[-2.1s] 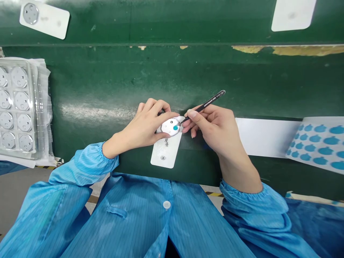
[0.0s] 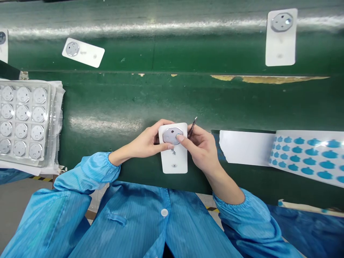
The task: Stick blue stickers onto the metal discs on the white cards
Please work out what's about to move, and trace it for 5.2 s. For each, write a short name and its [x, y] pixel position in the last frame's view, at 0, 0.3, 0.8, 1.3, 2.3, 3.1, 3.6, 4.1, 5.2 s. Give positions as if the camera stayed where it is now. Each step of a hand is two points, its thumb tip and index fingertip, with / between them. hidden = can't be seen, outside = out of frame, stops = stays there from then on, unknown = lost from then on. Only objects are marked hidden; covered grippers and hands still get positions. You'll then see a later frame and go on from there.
white card with metal disc: [174, 148] [173, 147] [166, 149] [170, 150] [159, 127] outside stops
white card with metal disc: [83, 52] [83, 52] [83, 52] [83, 52] [83, 52] [108, 55] [123, 74] [156, 170] [160, 148]
black tweezers: [192, 128] [191, 127] [184, 135] [189, 130] hidden [232, 72] [233, 97] [233, 121] [230, 134]
blue sticker: [175, 136] [177, 134] [177, 136] [176, 137] hidden hidden hidden hidden outside
left hand: [177, 148]/[176, 129] [177, 147]/[174, 130] [177, 139]/[169, 123] [175, 145]/[172, 128] [169, 109]/[164, 94] [116, 54]/[88, 43] [125, 46]/[119, 45] [175, 140]/[182, 128] [163, 151]/[166, 130]
right hand: [176, 136]/[178, 136] [178, 135]/[178, 135] [169, 146]/[171, 139] [176, 137]/[177, 139] unknown

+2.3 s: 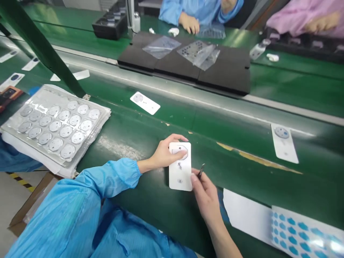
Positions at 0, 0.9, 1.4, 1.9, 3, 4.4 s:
white card with metal disc: [180, 166] [227, 108] stops
white card with metal disc: [145, 102] [151, 103] [166, 123] [177, 196] [172, 187] [171, 186]
black tweezers: hidden [238, 148] [238, 165] [239, 183] [236, 194] [199, 167]
blue sticker: hidden hidden hidden hidden [209, 197] [181, 175]
left hand: [190, 156]/[187, 144] [156, 104]/[139, 92] [171, 109]/[164, 104] [188, 183]/[194, 174] [174, 189]/[180, 170] [171, 189]/[181, 169]

